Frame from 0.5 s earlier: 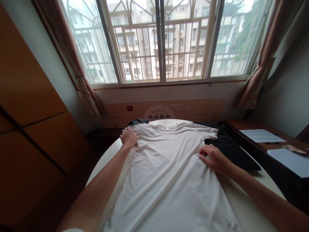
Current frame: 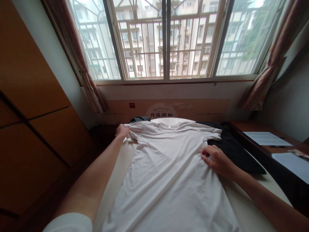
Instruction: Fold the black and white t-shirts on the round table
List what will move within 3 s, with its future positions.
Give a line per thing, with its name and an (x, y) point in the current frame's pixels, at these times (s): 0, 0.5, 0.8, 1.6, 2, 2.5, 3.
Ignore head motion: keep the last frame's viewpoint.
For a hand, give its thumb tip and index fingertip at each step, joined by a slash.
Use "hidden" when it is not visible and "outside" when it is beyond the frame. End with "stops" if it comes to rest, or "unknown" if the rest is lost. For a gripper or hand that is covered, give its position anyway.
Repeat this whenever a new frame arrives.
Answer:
left hand: (128, 129)/(126, 128) (128, 130)/(124, 127) (152, 128)/(153, 123) (165, 133)/(160, 126) (165, 133)/(161, 126) (166, 133)/(160, 126) (163, 128)/(159, 124)
right hand: (201, 156)/(203, 158) (202, 155)/(203, 157) (199, 138)/(197, 133) (185, 129)/(183, 127) (180, 128)/(183, 125) (180, 126)/(182, 124) (183, 124)/(185, 122)

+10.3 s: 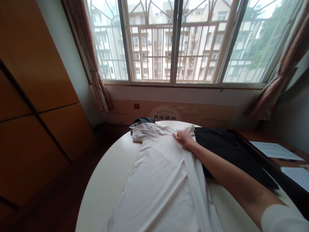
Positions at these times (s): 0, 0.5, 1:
white t-shirt: (164, 174) (165, 167) (176, 170)
right hand: (174, 134)/(178, 137) (188, 133)/(193, 135) (192, 138)/(194, 141)

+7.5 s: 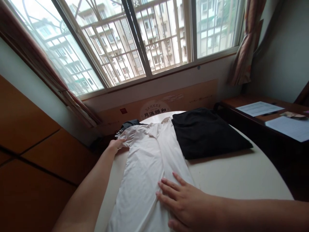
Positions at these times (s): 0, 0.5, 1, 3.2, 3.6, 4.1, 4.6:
white t-shirt: (150, 169) (157, 164) (165, 163) (173, 166) stops
left hand: (126, 140)/(122, 140) (150, 118)/(149, 118) (169, 121)/(167, 122) (145, 200)/(150, 198) (146, 132)/(148, 124) (148, 123)/(146, 121) (149, 126)/(145, 124)
right hand: (168, 231)/(154, 196) (168, 229)/(156, 192) (170, 228)/(157, 193) (165, 127)/(166, 124) (165, 125)/(166, 125) (166, 120)/(164, 117) (161, 123)/(159, 121)

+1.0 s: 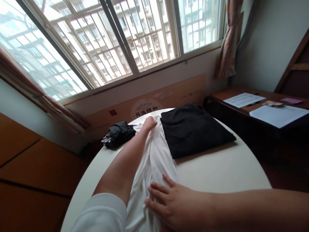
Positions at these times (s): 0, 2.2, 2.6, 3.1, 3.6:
white t-shirt: (154, 166) (164, 166) stops
left hand: (158, 121)/(156, 122) (127, 213)/(134, 209) (134, 135)/(136, 125) (137, 125)/(135, 123) (138, 127)/(134, 126)
right hand: outside/(143, 202) (154, 127)/(155, 124) (154, 125)/(155, 125) (155, 119)/(152, 117) (150, 124)/(148, 121)

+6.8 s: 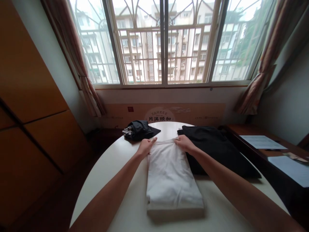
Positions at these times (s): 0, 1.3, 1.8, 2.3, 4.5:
white t-shirt: (172, 174) (170, 182) (169, 188) (168, 194) (213, 146)
left hand: (157, 138)/(151, 145) (159, 219)/(154, 190) unknown
right hand: (173, 141)/(176, 145) (200, 212)/(186, 199) (197, 191)/(191, 177) (171, 164)/(169, 162) (209, 128)/(209, 127)

